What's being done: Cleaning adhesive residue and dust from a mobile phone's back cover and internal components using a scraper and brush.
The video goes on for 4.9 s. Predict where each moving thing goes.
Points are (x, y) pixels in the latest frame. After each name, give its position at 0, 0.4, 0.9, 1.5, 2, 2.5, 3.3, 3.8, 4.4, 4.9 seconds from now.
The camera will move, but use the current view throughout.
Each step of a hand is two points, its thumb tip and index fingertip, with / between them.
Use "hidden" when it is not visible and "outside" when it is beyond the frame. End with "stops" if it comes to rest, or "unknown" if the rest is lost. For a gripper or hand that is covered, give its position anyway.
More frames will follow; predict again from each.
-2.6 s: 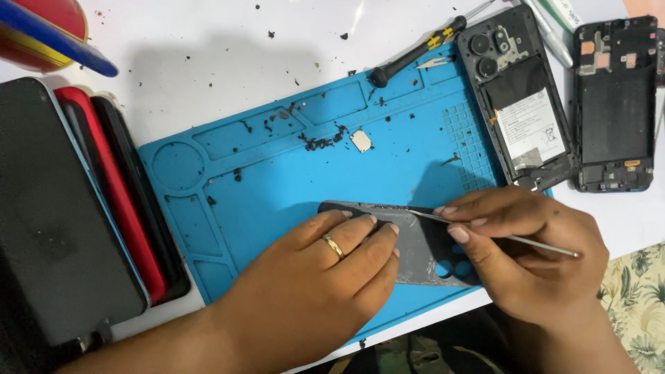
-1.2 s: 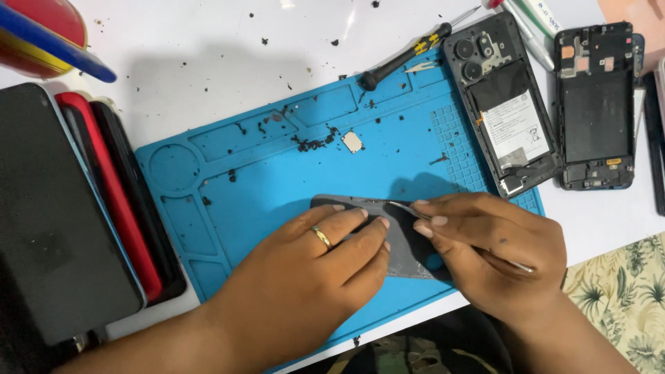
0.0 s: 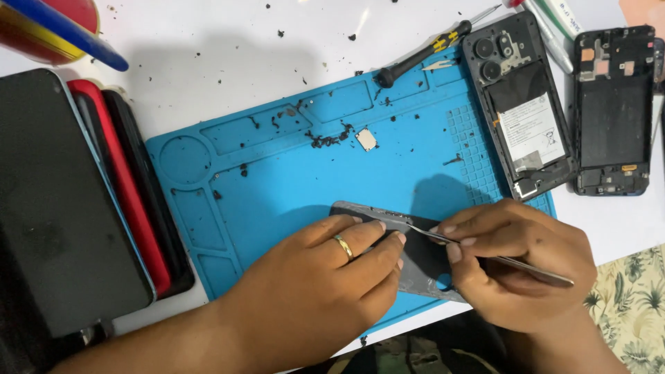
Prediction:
curved metal tweezers: (490, 257) (497, 256) (492, 258) (485, 246) (503, 244) (484, 245) (501, 248) (485, 250) (497, 255) (480, 250)
left hand: (383, 279)/(396, 266) (379, 284)/(392, 266) (378, 283)/(393, 266) (377, 285)/(395, 266) (379, 283)/(395, 266) (381, 282)/(395, 265) (382, 296)/(380, 290) (381, 298)/(373, 295) (383, 293)/(384, 287) (382, 301)/(381, 293)
right hand: (449, 244)/(467, 255) (455, 243)/(470, 255) (450, 244)/(467, 257) (446, 231)/(463, 246) (456, 223)/(474, 239) (443, 238)/(453, 245) (452, 240)/(475, 246) (445, 245)/(451, 248) (460, 246)/(479, 252) (446, 245)/(458, 253)

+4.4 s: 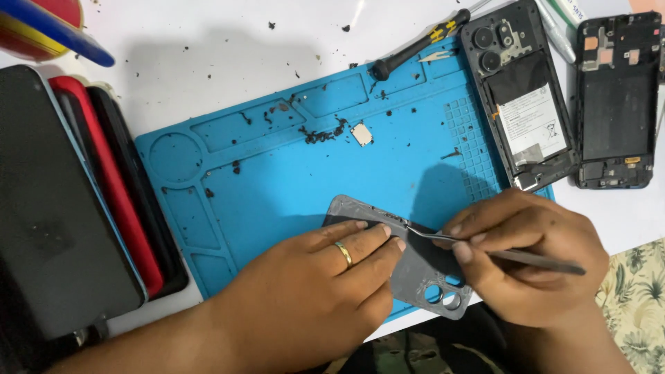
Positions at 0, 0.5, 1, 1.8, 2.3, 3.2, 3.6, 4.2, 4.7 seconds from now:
gray phone back cover: (398, 259) (395, 256) (396, 259) (403, 263) (409, 270) (396, 264) (400, 258) (397, 258) (393, 255)
curved metal tweezers: (495, 252) (478, 248) (481, 252) (511, 307) (526, 335) (557, 248) (549, 244) (490, 251) (475, 256)
left hand: (379, 292)/(380, 286) (377, 300)/(378, 292) (377, 297)/(385, 286) (398, 298)/(404, 268) (402, 308)/(388, 325) (372, 243)/(375, 210) (371, 245)/(352, 223) (371, 246)/(352, 218) (371, 247)/(347, 224)
right hand: (458, 243)/(477, 250) (443, 243)/(455, 251) (437, 241)/(454, 250) (463, 333)/(484, 290) outside/(490, 335) (645, 231)/(512, 234) (614, 225)/(498, 226) (453, 248)/(469, 246) (441, 259)/(449, 255)

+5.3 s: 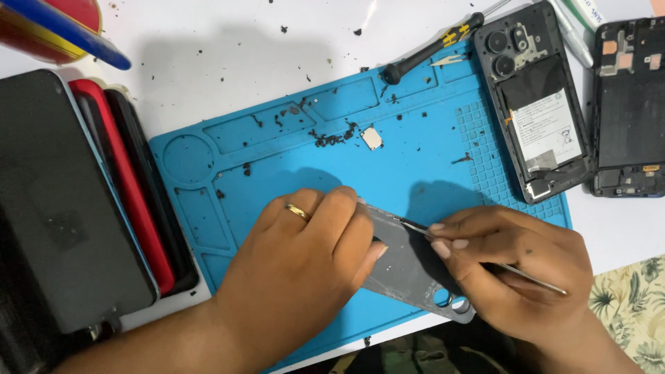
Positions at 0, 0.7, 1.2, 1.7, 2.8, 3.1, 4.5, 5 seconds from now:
gray phone back cover: (401, 259) (398, 260) (399, 260) (415, 265) (438, 230) (439, 227) (448, 220) (453, 224)
curved metal tweezers: (483, 258) (473, 262) (475, 261) (590, 219) hidden hidden (455, 151) (455, 151)
left hand: (377, 249)/(350, 236) (379, 248)/(348, 241) (379, 248)/(348, 243) (371, 244)/(387, 200) (364, 252)/(392, 188) (368, 239)/(399, 234) (349, 263)/(391, 199) (358, 249)/(392, 199)
right hand: (444, 253)/(460, 262) (430, 252)/(441, 260) (423, 246)/(439, 256) (531, 194)/(565, 172) (472, 228)/(486, 180) (467, 232)/(495, 198) (477, 229)/(526, 186) (472, 233)/(520, 199)

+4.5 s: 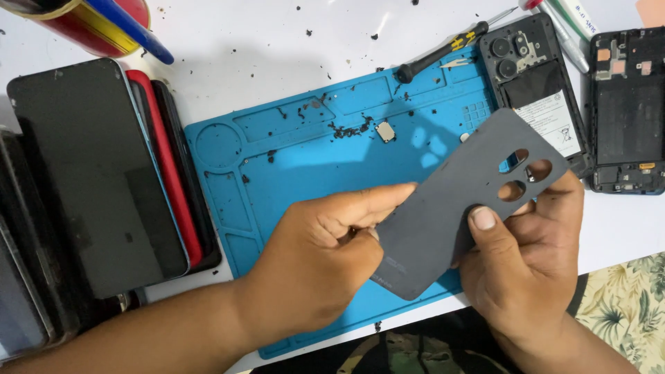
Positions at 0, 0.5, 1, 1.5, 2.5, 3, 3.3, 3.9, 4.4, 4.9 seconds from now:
gray phone back cover: (460, 204) (465, 206) (462, 208) (454, 215) (459, 214) (465, 213) (478, 205) (526, 201) (522, 203) (541, 191)
left hand: (368, 241)/(407, 185) (377, 228)/(408, 184) (373, 235)/(408, 184) (368, 234)/(415, 198) (367, 241)/(416, 184) (375, 247)/(415, 182) (390, 221)/(412, 190) (390, 226)/(410, 188) (383, 241)/(415, 223) (416, 241)/(410, 234)
right hand: (486, 214)/(532, 174) (482, 216)/(526, 185) (478, 216)/(524, 185) (468, 220)/(505, 188) (476, 220)/(518, 193) (481, 220)/(522, 187) (500, 213)/(549, 174) (542, 207)/(579, 173) (524, 217)/(593, 172) (578, 205)/(623, 159)

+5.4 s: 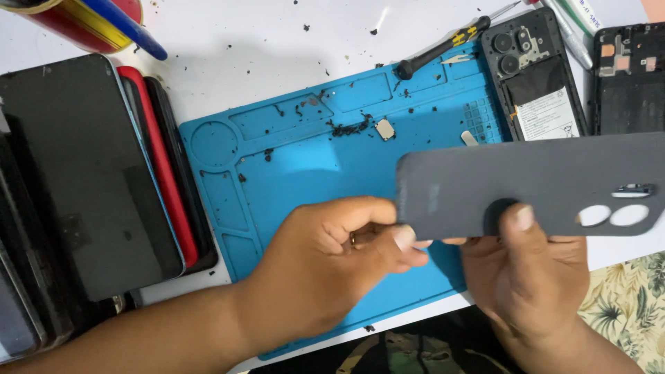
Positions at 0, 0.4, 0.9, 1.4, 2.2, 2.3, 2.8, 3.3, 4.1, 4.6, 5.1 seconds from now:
gray phone back cover: (535, 190) (526, 193) (520, 200) (523, 204) (515, 228) (493, 260) (436, 271) (439, 263) (432, 278) (438, 281) (436, 282)
left hand: (410, 235)/(421, 233) (388, 220)/(425, 187) (367, 219)/(347, 250) (360, 222)/(420, 208) (390, 214)/(396, 167) (407, 246)/(418, 209) (392, 233)/(369, 266) (392, 232)/(374, 258) (401, 219)/(342, 258) (391, 223)/(352, 261) (356, 240)/(349, 245)
right hand: (519, 211)/(511, 158) (494, 212)/(465, 211) (480, 217)/(469, 187) (481, 218)/(466, 193) (486, 256)/(483, 237) (458, 288)/(438, 279) (423, 274)/(417, 278) (431, 262)/(424, 246) (425, 276)/(415, 271) (436, 274)/(430, 270) (437, 279)/(431, 278)

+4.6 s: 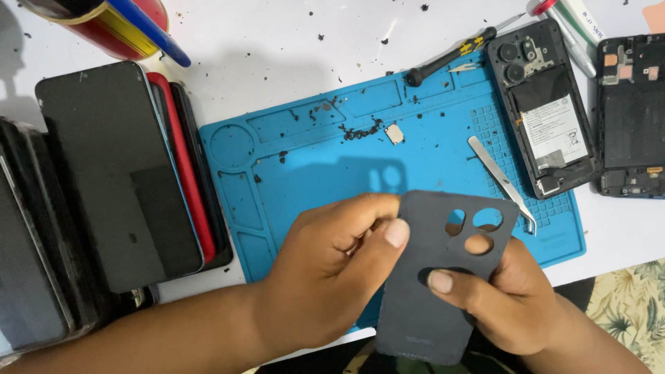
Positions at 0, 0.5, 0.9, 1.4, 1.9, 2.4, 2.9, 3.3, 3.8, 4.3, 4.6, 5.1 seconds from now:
gray phone back cover: (445, 276) (442, 280) (456, 289) (451, 269) (437, 249) stops
opened phone with white battery: (543, 108) (543, 108) (543, 108) (543, 108) (540, 105) (563, 92) (399, 185) (387, 183) (338, 153) (431, 265) (414, 228) (414, 228)
green and white toothbrush: (577, 15) (577, 15) (577, 15) (577, 15) (577, 15) (577, 15) (577, 15) (577, 15) (577, 15) (577, 15) (577, 15) outside
left hand: (399, 222)/(362, 258) (365, 239)/(357, 244) (381, 196)/(394, 178) (372, 183)/(367, 157) (332, 215)/(389, 199) (387, 213)/(382, 191) (396, 209)/(405, 171) (410, 249)/(412, 161) (357, 178)/(328, 118) (437, 305)/(442, 210) (396, 213)/(416, 178) (391, 205)/(411, 218)
right hand: (441, 275)/(435, 270) (443, 280)/(437, 279) (457, 286)/(462, 249) (435, 269)/(450, 278) (513, 157)/(595, 86) (535, 147)/(631, 86) (403, 260)/(458, 162) (444, 254)/(463, 173) (519, 209)/(533, 175) (506, 206)/(513, 167) (581, 32)/outside (579, 12)/outside

